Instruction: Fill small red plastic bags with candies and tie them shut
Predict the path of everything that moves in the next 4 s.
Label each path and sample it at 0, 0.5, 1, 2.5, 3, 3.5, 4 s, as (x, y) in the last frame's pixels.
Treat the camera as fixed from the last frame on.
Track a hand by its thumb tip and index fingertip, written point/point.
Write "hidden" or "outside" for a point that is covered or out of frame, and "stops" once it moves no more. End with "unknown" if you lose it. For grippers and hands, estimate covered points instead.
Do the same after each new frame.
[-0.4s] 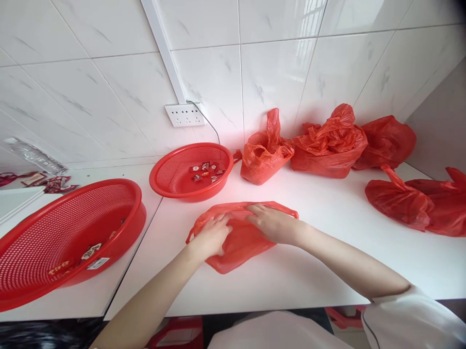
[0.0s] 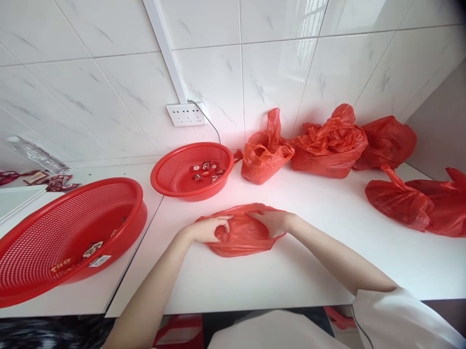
small red plastic bag: (242, 231) (251, 226) stops
red plastic colander basket: (192, 171) (190, 170) (193, 150) (219, 149) (225, 151) (226, 149) (210, 148)
small red wrapped candy: hidden hidden hidden (243, 187) (260, 226) stops
dark red wrapped candy: hidden hidden hidden hidden hidden (239, 189) (253, 208)
left hand: (219, 241)/(228, 237) (195, 189)/(208, 192) (199, 199)/(202, 199) (217, 204)/(222, 199) (219, 205)/(223, 200) (219, 205)/(224, 201) (213, 201)/(216, 195)
right hand: (270, 239)/(247, 212) (243, 222)/(231, 207) (248, 202)/(238, 193) (245, 200)/(245, 201) (234, 203)/(233, 193) (240, 192)/(233, 191) (255, 214)/(249, 216)

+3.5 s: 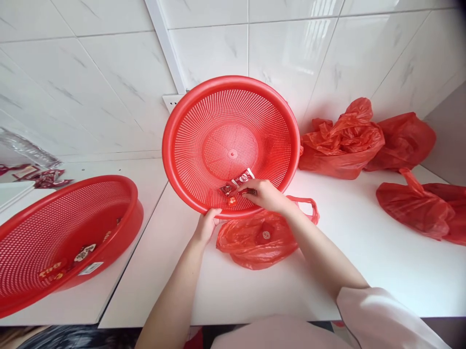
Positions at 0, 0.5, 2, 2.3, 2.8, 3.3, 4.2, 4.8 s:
red plastic colander basket: (231, 147) (213, 145) (239, 149) (219, 145) (218, 145) (240, 143) (229, 145) (219, 144)
red and white candy packet: (243, 178) (243, 178) (243, 178) (243, 178) (243, 178) (248, 182) (247, 186) (254, 190)
dark red wrapped candy: (243, 191) (259, 213) (254, 233) stops
dark red wrapped candy: (226, 189) (226, 189) (237, 198) (266, 208) (267, 216) (268, 223) stops
left hand: (222, 209)/(227, 204) (215, 204)/(219, 196) (225, 209)/(229, 200) (218, 205)/(223, 201) (216, 205)/(221, 201) (224, 210)/(229, 207) (220, 208)/(225, 203) (214, 205)/(218, 206)
right hand: (245, 195)/(237, 193) (261, 220)/(255, 222) (237, 203)/(232, 197) (260, 223)/(258, 216) unknown

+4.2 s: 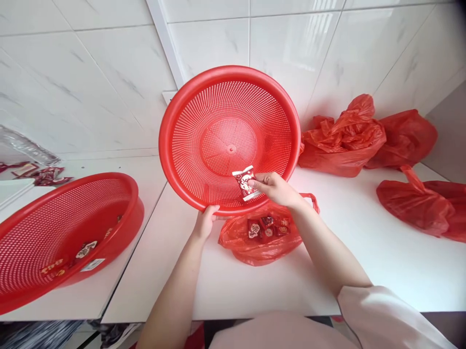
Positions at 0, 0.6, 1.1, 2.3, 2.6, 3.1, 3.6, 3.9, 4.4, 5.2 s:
red plastic colander basket: (229, 142) (219, 141) (222, 142) (223, 142) (234, 142) (235, 142) (225, 125) (258, 103) (229, 115) outside
red plastic colander basket: (69, 238) (69, 238) (69, 238) (69, 238) (69, 238) (69, 238) (69, 238) (34, 250) (145, 179) (194, 169)
red and white candy packet: (247, 183) (254, 187) (251, 174) (251, 232) stops
small red wrapped candy: hidden (242, 192) (242, 192) (242, 192) (247, 194) (243, 247) stops
left hand: (220, 205)/(225, 200) (214, 202)/(218, 203) (216, 203)/(221, 203) (217, 203)/(220, 198) (218, 205)/(221, 204) (216, 204)/(216, 204) (198, 201)/(180, 190) (149, 211)/(122, 217) (176, 197)/(165, 197) (200, 202)/(195, 186)
right hand: (248, 183)/(254, 193) (252, 186)/(247, 170) (252, 177)/(248, 175) (251, 205)/(252, 211) (246, 201)/(239, 193) (254, 196)/(248, 194) (264, 175)/(267, 167) (289, 160)/(298, 152) (277, 172)/(286, 159) (130, 278)/(130, 252)

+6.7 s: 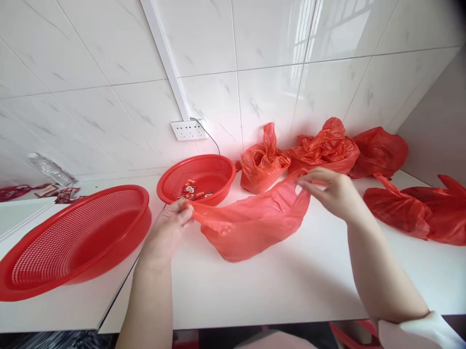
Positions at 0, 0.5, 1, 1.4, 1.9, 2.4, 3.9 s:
small red plastic bag: (251, 225) (233, 230) (235, 226) (234, 218) (224, 223) (253, 216) (269, 229)
left hand: (193, 210)/(192, 213) (250, 213)/(249, 191) (242, 190)/(251, 204) (226, 180)/(238, 180) (225, 196)/(242, 188) (226, 193)/(232, 215) (222, 196)/(224, 193)
right hand: (299, 184)/(295, 185) (247, 215)/(233, 199) (252, 189)/(245, 181) (249, 210)/(244, 208) (239, 184)/(232, 175) (259, 177)/(253, 169) (279, 222)/(278, 224)

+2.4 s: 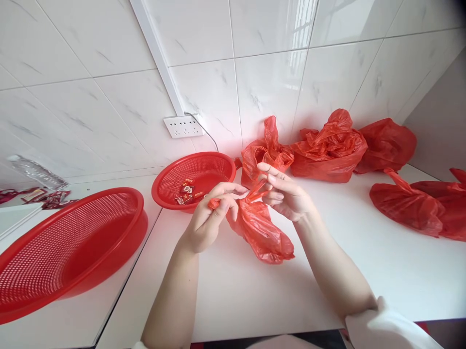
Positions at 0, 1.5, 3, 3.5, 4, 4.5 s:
small red plastic bag: (261, 226) (275, 233) (394, 185) stops
red bag stuffed with spare bags: (266, 157) (266, 157) (262, 165) (265, 166) (268, 169) (269, 178)
left hand: (228, 200)/(236, 224) (224, 200)/(225, 197) (211, 211)/(215, 204) (215, 214)/(220, 213) (211, 221)/(215, 216) (208, 219)/(213, 216)
right hand: (266, 180)/(258, 170) (286, 225)/(284, 227) (274, 157)/(276, 152) (278, 150)/(275, 149) (276, 177)/(277, 176) (271, 180)/(270, 182)

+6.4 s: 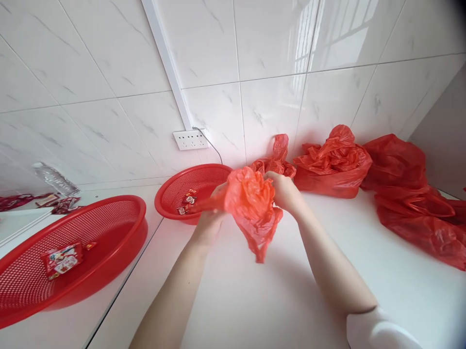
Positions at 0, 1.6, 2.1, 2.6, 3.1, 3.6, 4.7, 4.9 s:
red plastic colander basket: (194, 192) (194, 192) (194, 192) (194, 192) (194, 192) (194, 192) (190, 187) (191, 171)
small red plastic bag: (251, 206) (241, 202) (269, 248) (279, 246) (252, 251) (243, 250) (241, 246) (241, 246)
left hand: (232, 193)/(237, 186) (211, 205)/(208, 191) (217, 226)/(217, 213) (257, 257)/(268, 257) (237, 265)/(235, 248) (228, 275)/(242, 229) (202, 224)/(200, 222) (206, 224)/(203, 222)
right hand: (265, 189)/(264, 188) (278, 193)/(273, 187) (279, 203)/(275, 201) (289, 260)/(287, 268) (278, 242)/(270, 242) (254, 250)/(238, 225) (256, 219)/(250, 211) (246, 218)/(238, 214)

